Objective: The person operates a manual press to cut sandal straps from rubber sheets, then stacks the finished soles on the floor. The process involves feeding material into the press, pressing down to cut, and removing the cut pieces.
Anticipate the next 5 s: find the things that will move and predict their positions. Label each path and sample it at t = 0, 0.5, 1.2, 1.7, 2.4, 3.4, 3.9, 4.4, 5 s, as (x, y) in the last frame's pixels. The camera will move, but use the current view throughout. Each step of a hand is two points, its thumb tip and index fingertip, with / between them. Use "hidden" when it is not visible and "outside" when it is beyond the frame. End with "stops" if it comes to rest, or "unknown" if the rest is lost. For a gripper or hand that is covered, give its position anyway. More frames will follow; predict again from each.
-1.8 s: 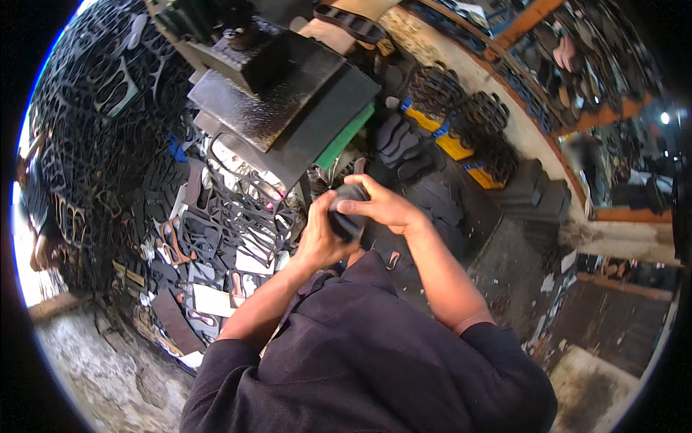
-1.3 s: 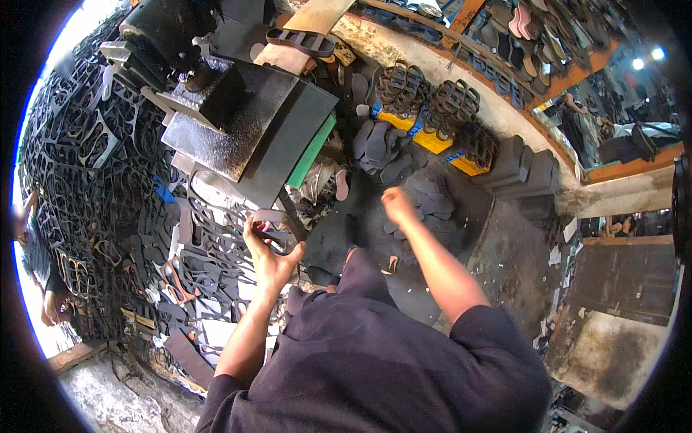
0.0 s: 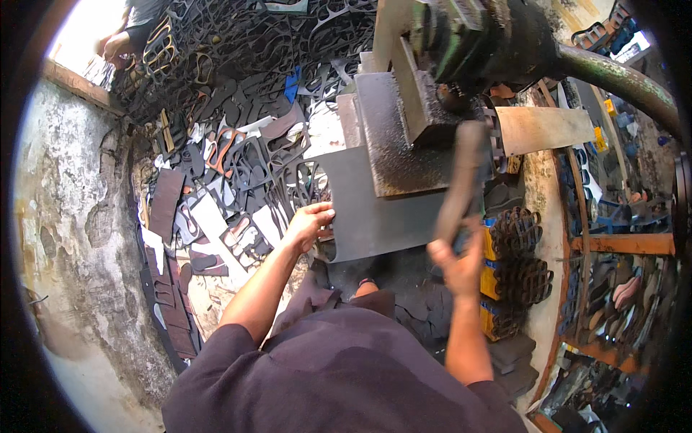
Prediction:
sole-shaped metal cutting die: (461, 184) (346, 196) (396, 217) (398, 219) hidden hidden hidden (357, 213) (269, 287)
dark rubber sheet: (373, 211) (406, 217) (437, 211) (441, 212) (498, 141) (435, 217) stops
long metal press lever: (622, 81) (622, 81) (622, 81) (622, 81) hidden (504, 160) hidden hidden hidden
dark cut rubber sole: hidden hidden hidden hidden hidden hidden hidden (352, 209) (265, 260)
left hand: (332, 212)/(336, 207) (338, 205)/(345, 205) (372, 142)/(378, 140) (372, 142)/(373, 136) (331, 149)/(336, 143) (515, 254)/(516, 241) (378, 199)/(378, 188) (361, 199)/(335, 194) (321, 293)/(266, 203)
right hand: (434, 242)/(459, 219) (343, 238)/(366, 221) (390, 244)/(424, 224) (395, 245)/(424, 223) (433, 193)/(453, 182) (490, 262)/(515, 267) unknown

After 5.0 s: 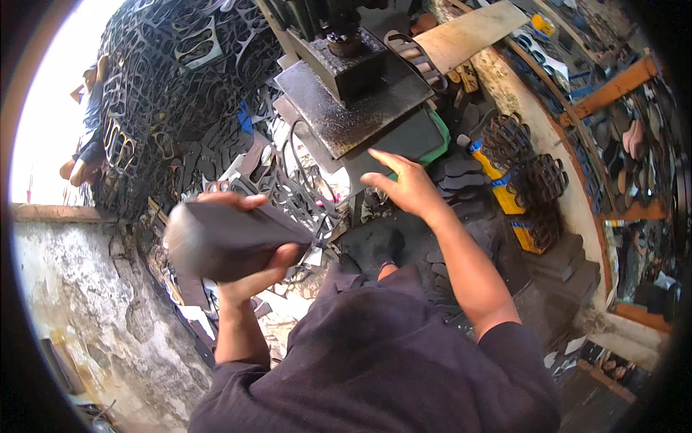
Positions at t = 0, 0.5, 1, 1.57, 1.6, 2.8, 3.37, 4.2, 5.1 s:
sole-shaped metal cutting die: (415, 60) (415, 60) (415, 60) (415, 60) (415, 60) (336, 157) (344, 165) hidden hidden
sole-shaped metal cutting die: (238, 238) (412, 223) (372, 221) (466, 75) (460, 68) (442, 52) stops
dark rubber sheet: (395, 146) (395, 146) (395, 146) (388, 159) (383, 165) (388, 166) (392, 162) (416, 75) (414, 59)
long metal press lever: hidden hidden hidden outside outside outside hidden hidden (502, 57)
dark cut rubber sole: (243, 233) (416, 214) (465, 312) hidden hidden hidden hidden hidden hidden
left hand: (304, 245)/(226, 187) (409, 242)/(406, 201) (376, 237)/(368, 194) (354, 203)/(334, 191) (351, 209)/(334, 198) (322, 171)/(323, 166) (323, 166)/(317, 156) (278, 142)/(284, 138) (557, 160)/(557, 148)
right hand: (367, 188)/(376, 147) (404, 212)/(419, 207) (444, 307)/(441, 311) (449, 113)/(479, 90) (453, 97)/(480, 77) (341, 195)/(353, 180) (366, 214)/(377, 184) (396, 142)/(408, 122) (543, 142)/(569, 149)

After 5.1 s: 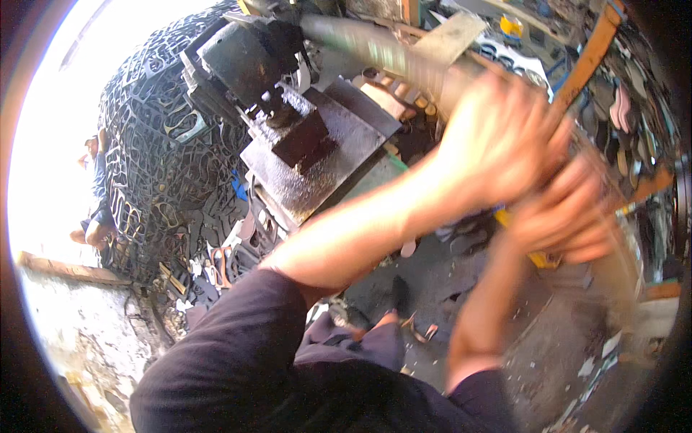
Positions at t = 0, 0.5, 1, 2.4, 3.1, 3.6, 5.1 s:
sole-shaped metal cutting die: hidden hidden (315, 255) (367, 103) stops
sole-shaped metal cutting die: (398, 91) (398, 91) (398, 91) (396, 93) (308, 237) (352, 230) (363, 210)
dark rubber sheet: (362, 105) (362, 105) (362, 105) (343, 236) (345, 237) (364, 215) (325, 229)
long metal press lever: (427, 76) (448, 38) outside outside outside outside hidden
left hand: (520, 173)/(517, 159) (327, 239)/(313, 229) (315, 234)/(290, 247) (300, 241)/(296, 234) (300, 258)/(303, 252) (310, 223)/(316, 220) (258, 237)/(264, 230)
right hand: (502, 156)/(536, 153) (584, 127)/(614, 87) outside (404, 106)/(416, 101) (307, 278)/(318, 260) (356, 265)/(364, 221) (367, 224)/(380, 189)

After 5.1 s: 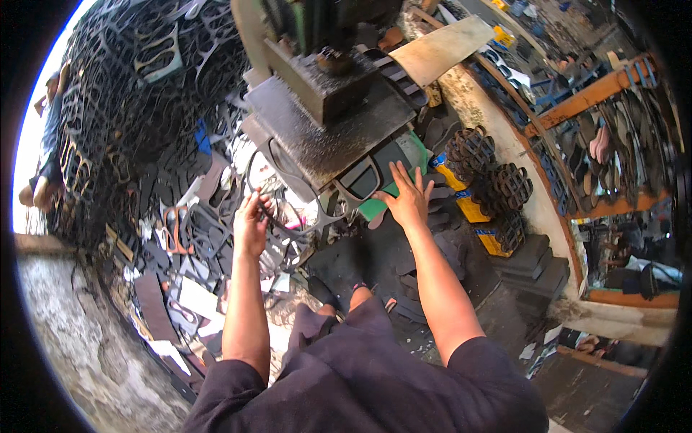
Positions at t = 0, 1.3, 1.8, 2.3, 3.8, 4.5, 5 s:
sole-shaped metal cutting die: (398, 78) (398, 78) (398, 78) (398, 78) (399, 80) (387, 191) (388, 201)
sole-shaped metal cutting die: (358, 180) hidden hidden (304, 222) (418, 62) stops
dark rubber sheet: (341, 195) hidden hidden (372, 206) (380, 201) (385, 217) (381, 233)
long metal press lever: hidden (398, 96) (431, 41) outside hidden hidden hidden
left hand: (254, 196)/(258, 188) (459, 173)/(463, 158) (334, 196)/(320, 191) (309, 210)/(276, 219) (387, 259)/(371, 232) (372, 202)/(356, 190) (373, 193)/(366, 179)
right hand: (375, 196)/(393, 163) (426, 185)/(460, 173) unknown

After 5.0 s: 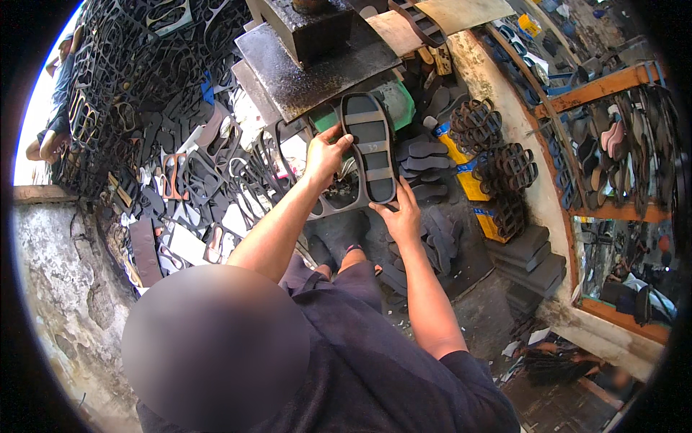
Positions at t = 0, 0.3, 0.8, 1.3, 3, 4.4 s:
sole-shaped metal cutting die: (370, 148) (370, 145) (355, 102) hidden (299, 186) (188, 270)
dark rubber sheet: (357, 179) (358, 170) (283, 138) (309, 127) (309, 127) hidden
left hand: (352, 136)/(349, 124) (336, 141)/(324, 129) (249, 126)/(250, 122) unknown
right hand: (372, 205)/(394, 179) (386, 200)/(398, 179) (350, 113)/(361, 97) outside unknown

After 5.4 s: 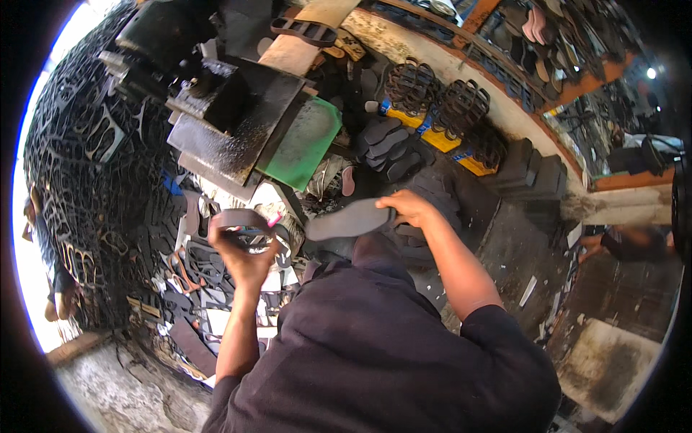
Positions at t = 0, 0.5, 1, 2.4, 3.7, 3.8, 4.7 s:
sole-shaped metal cutting die: (243, 231) (247, 242) (297, 96) (296, 52) hidden hidden hidden
black embossed rubber sheet: (358, 351) (358, 351) (358, 351) (358, 351) (358, 351) (369, 358) (347, 339)
left hand: (275, 240)/(224, 219) (264, 238)/(215, 217) (248, 159)/(198, 157) (346, 341)/(341, 355) (364, 351)/(367, 356) (354, 355)/(357, 359) (329, 360)/(326, 364)
right hand: (375, 204)/(374, 207) (373, 194)/(375, 194) (322, 137)/(340, 94) (355, 84)/(363, 79) (297, 212)/(297, 205) (289, 211)/(291, 204) (332, 205)/(335, 196)

